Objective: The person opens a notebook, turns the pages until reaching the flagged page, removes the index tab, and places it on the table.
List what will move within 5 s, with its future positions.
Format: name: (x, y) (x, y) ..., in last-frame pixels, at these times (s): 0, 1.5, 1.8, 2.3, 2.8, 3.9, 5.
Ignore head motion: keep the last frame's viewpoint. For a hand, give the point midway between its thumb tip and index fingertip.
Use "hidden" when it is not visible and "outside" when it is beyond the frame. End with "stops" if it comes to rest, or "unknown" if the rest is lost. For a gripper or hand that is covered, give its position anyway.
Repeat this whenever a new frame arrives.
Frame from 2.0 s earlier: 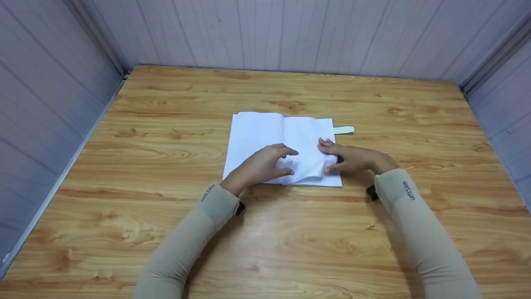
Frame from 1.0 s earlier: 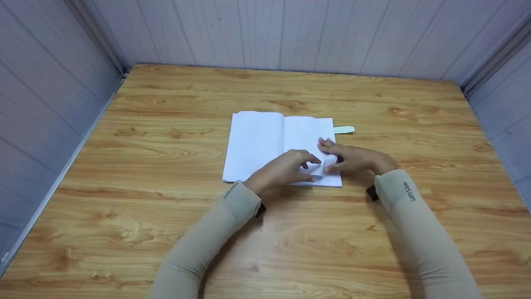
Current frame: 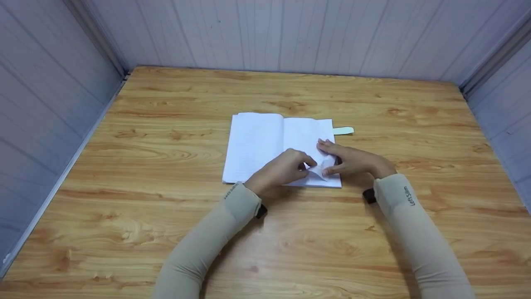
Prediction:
left hand: (310, 167) (285, 133) (277, 132) (262, 131) (251, 133) (244, 160) (242, 161)
right hand: (318, 156) (325, 149) (324, 151) (322, 154) unknown

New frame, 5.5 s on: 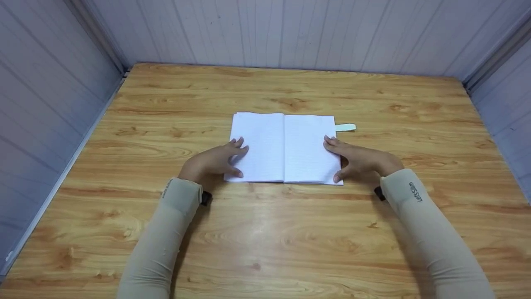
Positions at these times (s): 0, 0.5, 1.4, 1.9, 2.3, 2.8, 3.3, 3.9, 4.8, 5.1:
left hand: (242, 159) (243, 159) (282, 157) (314, 168) (319, 172) (318, 174) (317, 170) (314, 154) (295, 130) (285, 128)
right hand: (326, 159) (325, 158) (325, 157) (324, 157) (324, 158) (324, 157) (325, 155) (333, 142) (331, 145) (327, 150)

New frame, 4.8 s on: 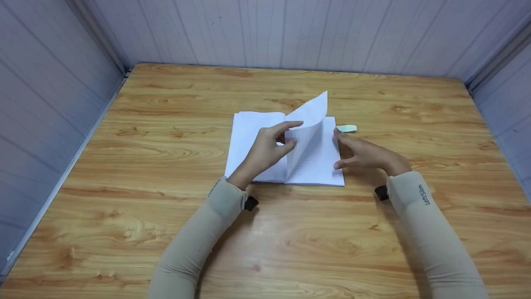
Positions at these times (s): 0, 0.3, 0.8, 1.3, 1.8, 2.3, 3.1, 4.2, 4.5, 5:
left hand: (296, 131) (286, 129) (274, 129) (270, 133) (263, 146) (252, 156) (247, 159) (248, 159) unknown
right hand: (332, 146) (328, 152) (327, 153) (326, 155) (322, 156) (323, 159) unknown

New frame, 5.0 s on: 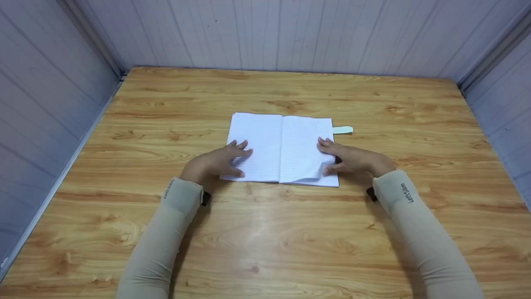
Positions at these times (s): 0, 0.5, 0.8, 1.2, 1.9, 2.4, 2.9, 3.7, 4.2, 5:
left hand: (245, 161) (246, 161) (247, 160) (259, 151) (305, 163) (316, 172) (314, 171) (308, 154) (298, 140) (271, 129)

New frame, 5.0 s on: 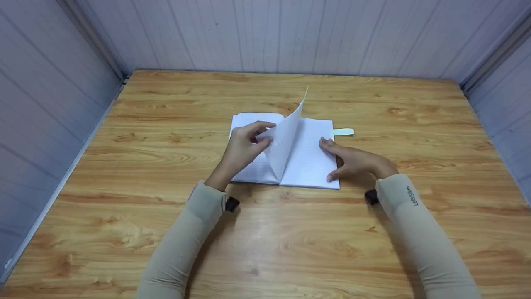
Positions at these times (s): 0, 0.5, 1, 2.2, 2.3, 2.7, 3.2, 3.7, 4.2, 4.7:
left hand: (270, 131) (261, 133) (256, 137) (240, 164) stops

